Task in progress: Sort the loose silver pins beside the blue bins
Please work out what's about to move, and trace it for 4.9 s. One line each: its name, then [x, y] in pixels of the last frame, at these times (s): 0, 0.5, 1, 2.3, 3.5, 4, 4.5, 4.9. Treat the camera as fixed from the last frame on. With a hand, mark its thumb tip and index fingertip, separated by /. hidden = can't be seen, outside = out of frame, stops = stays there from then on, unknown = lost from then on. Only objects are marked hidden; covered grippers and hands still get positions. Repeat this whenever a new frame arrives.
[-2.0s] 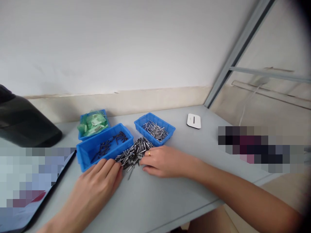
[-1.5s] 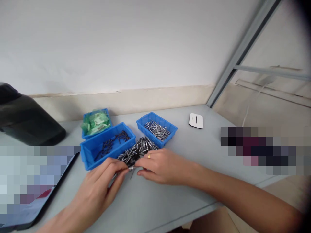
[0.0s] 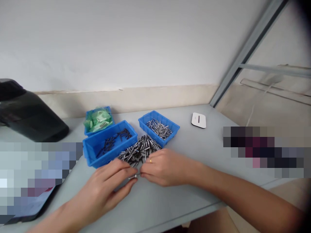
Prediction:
silver metal pin: [134, 177] [136, 178] [136, 173] [132, 170] [136, 167] [134, 172] [138, 177] [138, 184]
left hand: [130, 182]/[138, 176] [130, 179]/[137, 177] [129, 176]/[136, 174] [131, 172]/[134, 173] [129, 174]/[133, 176] [130, 175]/[133, 179] [133, 181]/[136, 187] [134, 186]/[136, 196]
right hand: [144, 177]/[149, 176] [145, 176]/[149, 177] [144, 178]/[146, 176] [144, 176]/[141, 174] [143, 170]/[148, 169] [147, 168]/[153, 169] [144, 178]/[146, 174] [143, 182]/[145, 179]

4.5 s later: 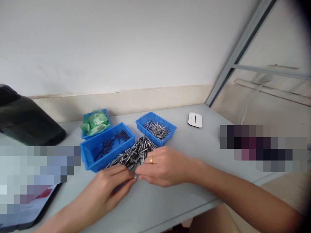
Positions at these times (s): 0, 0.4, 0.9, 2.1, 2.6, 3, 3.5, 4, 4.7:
silver metal pin: [135, 177] [136, 184] [133, 171] hidden hidden hidden hidden hidden hidden
left hand: [130, 181]/[133, 187] [132, 186]/[134, 195] [127, 178]/[132, 179] [128, 175]/[132, 173] [130, 180]/[135, 178] [129, 177]/[131, 176] [127, 173]/[126, 172] [126, 174]/[130, 174] [128, 177]/[131, 177]
right hand: [142, 177]/[144, 174] [140, 182]/[142, 178] [143, 171]/[150, 171] [148, 153]/[150, 154] [149, 153]/[147, 150] [146, 162]/[147, 160] [146, 162]/[148, 161] [146, 163]/[148, 162] [140, 183]/[142, 175]

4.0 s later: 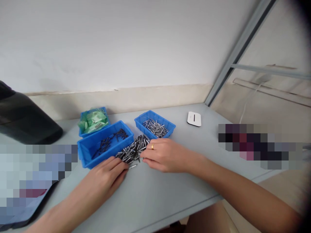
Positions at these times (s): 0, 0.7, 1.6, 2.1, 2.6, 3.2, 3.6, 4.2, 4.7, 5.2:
silver metal pin: [132, 166] [134, 172] [133, 173] [132, 178] [131, 176] [130, 174] [128, 174] [127, 174] [126, 173] [128, 180]
left hand: [126, 173]/[129, 174] [127, 176]/[130, 176] [128, 178]/[135, 176] [130, 179]/[134, 179] [134, 188]/[128, 196] [127, 178]/[132, 179] [128, 178]/[133, 176] [131, 186]/[136, 192] [125, 178]/[130, 176] [125, 181]/[132, 179]
right hand: [145, 162]/[147, 161] [139, 182]/[142, 174] [137, 177]/[145, 176] [135, 178]/[141, 173] [131, 197]/[130, 189] [140, 174]/[142, 173] [140, 173]/[144, 172] [137, 190]/[142, 186] [140, 173]/[141, 171] [138, 179]/[142, 176]

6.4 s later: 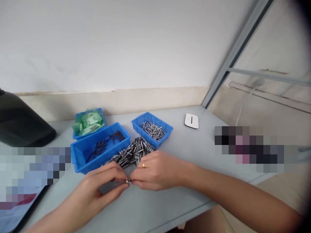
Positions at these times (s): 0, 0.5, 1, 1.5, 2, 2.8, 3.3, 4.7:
silver metal pin: [127, 181] [125, 178] [124, 174] [124, 172] [129, 177] [131, 176] [129, 174] [129, 180]
left hand: [126, 182]/[127, 186] [124, 180]/[124, 183] [124, 178]/[126, 179] [121, 176]/[124, 175] [126, 181]/[130, 184] [125, 180]/[125, 185] [121, 178]/[126, 179] [127, 182]/[127, 188]
right hand: [134, 182]/[139, 179] [134, 182]/[129, 174] [136, 177]/[139, 173] [137, 171]/[144, 169] [136, 177]/[140, 174] [140, 172]/[145, 172] [140, 174]/[145, 173] [139, 193]/[138, 185]

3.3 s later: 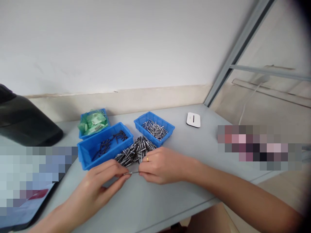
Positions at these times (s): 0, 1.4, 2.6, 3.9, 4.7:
silver metal pin: [132, 173] [132, 179] hidden hidden hidden
left hand: [125, 176]/[129, 177] [130, 180]/[130, 186] [128, 179]/[132, 179] [128, 180]/[133, 181] [128, 176]/[132, 176]
right hand: [142, 173]/[147, 172] [142, 192]/[140, 183] [142, 172]/[142, 171] [147, 161]/[146, 163] [139, 176]/[138, 175]

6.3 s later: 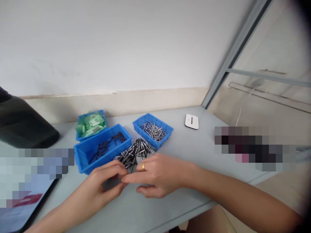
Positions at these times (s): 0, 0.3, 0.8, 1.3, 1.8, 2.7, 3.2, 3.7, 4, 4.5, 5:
dark metal pin: [122, 179] [123, 182] [123, 183] [124, 184] [124, 184] [127, 179] [127, 181] [127, 171] [126, 173] [127, 169] [130, 175]
left hand: [125, 178]/[127, 183] [126, 181]/[127, 186] [129, 187]/[131, 194] [127, 184]/[130, 190] [127, 183]/[130, 187] [127, 178]/[129, 182] [127, 179]/[129, 183] [125, 173]/[125, 179] [125, 173]/[127, 177] [126, 174]/[127, 177] [126, 176]/[129, 177]
right hand: [139, 189]/[123, 179] [139, 191]/[125, 181] [139, 191]/[130, 187] [138, 189]/[129, 183] [139, 191]/[127, 184] [140, 184]/[130, 179] [141, 185]/[133, 181] [142, 177]/[130, 172] [141, 180]/[131, 176] [141, 174]/[129, 168] [139, 174]/[141, 173]

